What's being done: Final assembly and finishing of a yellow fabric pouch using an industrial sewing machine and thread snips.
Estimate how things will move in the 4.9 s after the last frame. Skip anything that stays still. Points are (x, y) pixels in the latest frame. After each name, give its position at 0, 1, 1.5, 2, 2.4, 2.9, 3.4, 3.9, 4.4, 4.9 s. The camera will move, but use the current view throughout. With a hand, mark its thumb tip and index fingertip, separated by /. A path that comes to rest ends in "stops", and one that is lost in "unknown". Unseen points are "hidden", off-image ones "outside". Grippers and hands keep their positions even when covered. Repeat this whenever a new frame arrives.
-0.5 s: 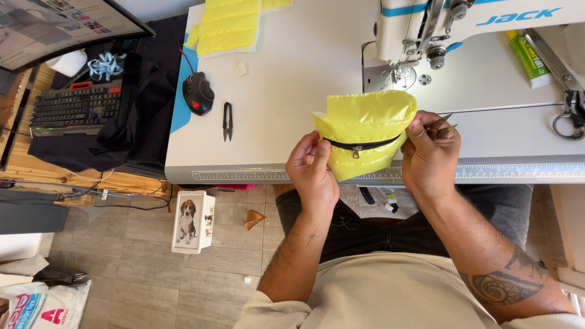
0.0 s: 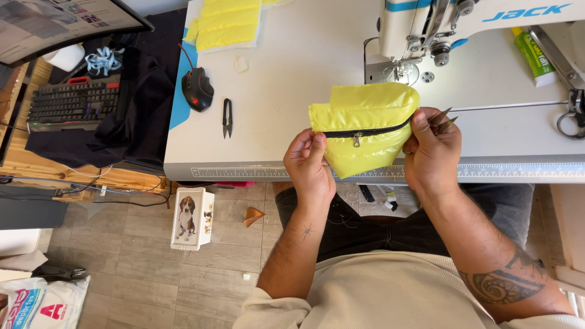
yellow zippered fabric pouch: (363, 129) (373, 169) (364, 158) (371, 188) (393, 171) (381, 165) (359, 156) (354, 164) (365, 196) (380, 193)
silver metal thread snips: (441, 123) (439, 141) (439, 149) (439, 168) (473, 137) (458, 140) (415, 168) (401, 185) (416, 180) (412, 182)
left hand: (319, 136)/(318, 134) (365, 145)/(357, 144) (344, 148)/(330, 153) (342, 168)/(330, 150) (357, 208)/(351, 175) (341, 169)/(341, 167) (320, 181)/(323, 179) (312, 164)/(315, 158) (353, 176)/(349, 165) (374, 173)/(373, 175)
right hand: (418, 113)/(411, 116) (382, 156)/(395, 143) (408, 159)/(413, 153) (415, 162)/(415, 153) (439, 135)/(444, 131) (428, 137)/(421, 129) (376, 172)/(391, 170) (382, 190)/(393, 192) (385, 171)/(392, 170) (382, 175)/(381, 182)

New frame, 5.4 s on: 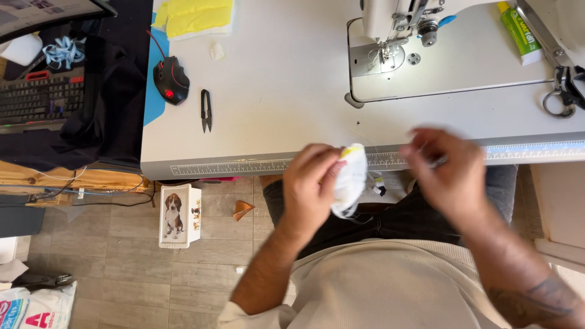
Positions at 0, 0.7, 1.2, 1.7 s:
yellow zippered fabric pouch: (349, 180) (344, 126) (344, 106) (343, 91)
silver metal thread snips: (433, 159) (498, 59) stops
left hand: (341, 158)/(342, 154) (388, 99)/(389, 93) (358, 37)/(354, 43) (383, 82)/(382, 82)
right hand: (404, 146)/(412, 132) (395, 105)/(397, 95) (398, 101)/(399, 94) (396, 97)/(399, 93)

